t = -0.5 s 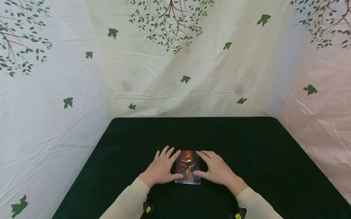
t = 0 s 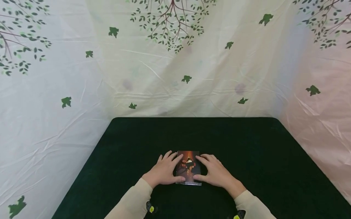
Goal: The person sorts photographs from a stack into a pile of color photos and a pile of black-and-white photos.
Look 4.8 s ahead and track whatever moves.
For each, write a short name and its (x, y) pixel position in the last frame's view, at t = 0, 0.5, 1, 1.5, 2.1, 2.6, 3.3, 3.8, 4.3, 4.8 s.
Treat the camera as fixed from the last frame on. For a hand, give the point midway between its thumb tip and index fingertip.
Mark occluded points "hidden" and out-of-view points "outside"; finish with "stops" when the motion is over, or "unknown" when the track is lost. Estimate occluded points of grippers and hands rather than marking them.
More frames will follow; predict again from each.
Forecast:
orange sunset color photo: (189, 167) (189, 167) (189, 167) (190, 163) (190, 160) (192, 158) (182, 158) (169, 162) (161, 162) (158, 166)
left hand: (184, 166) (184, 170) (184, 169) (185, 167) (185, 165) (184, 156) (173, 154) (160, 157) (151, 159) (149, 161)
right hand: (195, 166) (195, 169) (194, 169) (196, 165) (198, 159) (203, 156) (194, 156) (181, 159) (171, 160) (168, 163)

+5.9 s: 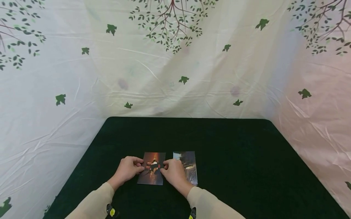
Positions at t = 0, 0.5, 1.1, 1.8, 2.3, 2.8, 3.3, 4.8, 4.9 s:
left hand: (144, 164) (145, 165) (146, 162) (170, 160) (174, 159) (175, 164) stops
right hand: (162, 166) (163, 167) (168, 161) (197, 157) (197, 159) (194, 162) (193, 164) (196, 164) (196, 163)

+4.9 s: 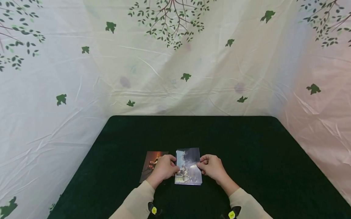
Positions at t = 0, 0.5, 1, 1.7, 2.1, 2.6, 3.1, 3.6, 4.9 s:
outdoor color photo with blue sky: (189, 165) (189, 165) (188, 164) (188, 163) (187, 160) (179, 157) (172, 157) (165, 160) (156, 166)
left hand: (178, 164) (178, 160) (178, 159) (177, 157) (175, 157) (168, 154) (161, 154) (154, 157) (146, 164)
right hand: (199, 163) (199, 162) (199, 161) (200, 160) (199, 158) (191, 157) (184, 157) (176, 160) (166, 166)

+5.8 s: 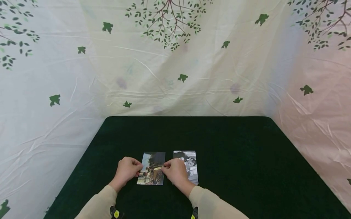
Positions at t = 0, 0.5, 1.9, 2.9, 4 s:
left hand: (143, 166) (143, 166) (176, 163) stops
right hand: (162, 167) (164, 165) (195, 161) (195, 164) (195, 165)

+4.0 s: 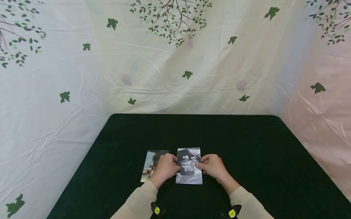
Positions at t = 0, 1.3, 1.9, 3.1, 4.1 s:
black-and-white photo with striped shirt: (189, 165) (191, 165) (192, 164) (194, 159) (220, 164)
left hand: (179, 164) (180, 164) (180, 164) (183, 156) (209, 162)
right hand: (198, 163) (199, 163) (200, 161) (206, 155) (230, 161)

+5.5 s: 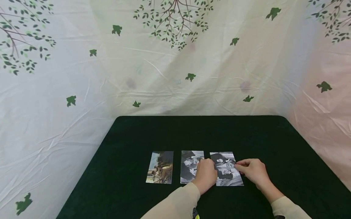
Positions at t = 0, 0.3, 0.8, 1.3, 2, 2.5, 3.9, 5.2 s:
left hand: (215, 170) (216, 170) (217, 167) (217, 167) (203, 158) (181, 154) (185, 166) (184, 160)
right hand: (236, 166) (237, 166) (238, 167) (238, 166) (238, 165) (221, 160) (202, 168) (203, 165)

